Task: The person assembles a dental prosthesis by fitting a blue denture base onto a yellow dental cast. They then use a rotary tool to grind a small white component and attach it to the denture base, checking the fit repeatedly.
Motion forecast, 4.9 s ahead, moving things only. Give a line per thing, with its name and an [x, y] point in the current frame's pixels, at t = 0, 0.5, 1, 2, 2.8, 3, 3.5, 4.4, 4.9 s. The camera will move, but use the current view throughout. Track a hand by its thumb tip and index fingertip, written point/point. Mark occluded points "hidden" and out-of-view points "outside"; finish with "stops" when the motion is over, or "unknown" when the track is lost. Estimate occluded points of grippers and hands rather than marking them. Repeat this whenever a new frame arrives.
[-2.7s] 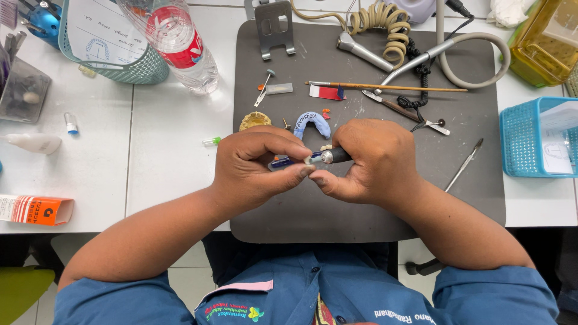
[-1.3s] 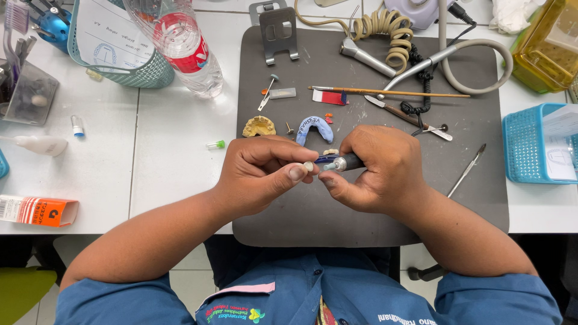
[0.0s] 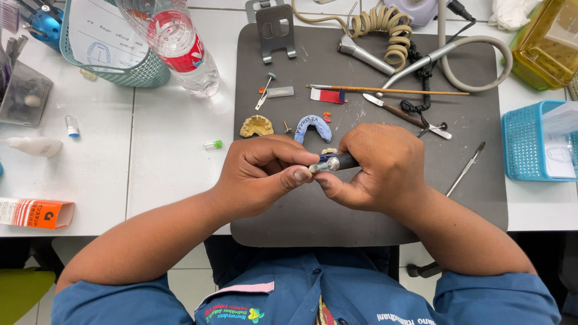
black rotary handpiece: [342, 162] [342, 161] [343, 161] [341, 163] [342, 164] [342, 164] [342, 163] [347, 165] [340, 177]
small white dental crown: [312, 169] [313, 169] [314, 168] [314, 168] [313, 168] [314, 169] [314, 170] [308, 175] [311, 190]
left hand: [304, 175]/[314, 160] [305, 175]/[314, 162] [304, 175]/[313, 160] [306, 174]/[313, 161] [305, 173]/[313, 161] [305, 173]/[312, 162] [305, 174]/[312, 162] [298, 179]/[294, 149] [300, 191]/[293, 156]
right hand: [311, 177]/[348, 159] [311, 177]/[348, 159] [312, 176]/[348, 159] [312, 175]/[347, 160] [313, 174]/[348, 161] [312, 174]/[349, 161] [311, 176]/[348, 161] [313, 191]/[347, 161] [307, 202]/[345, 171]

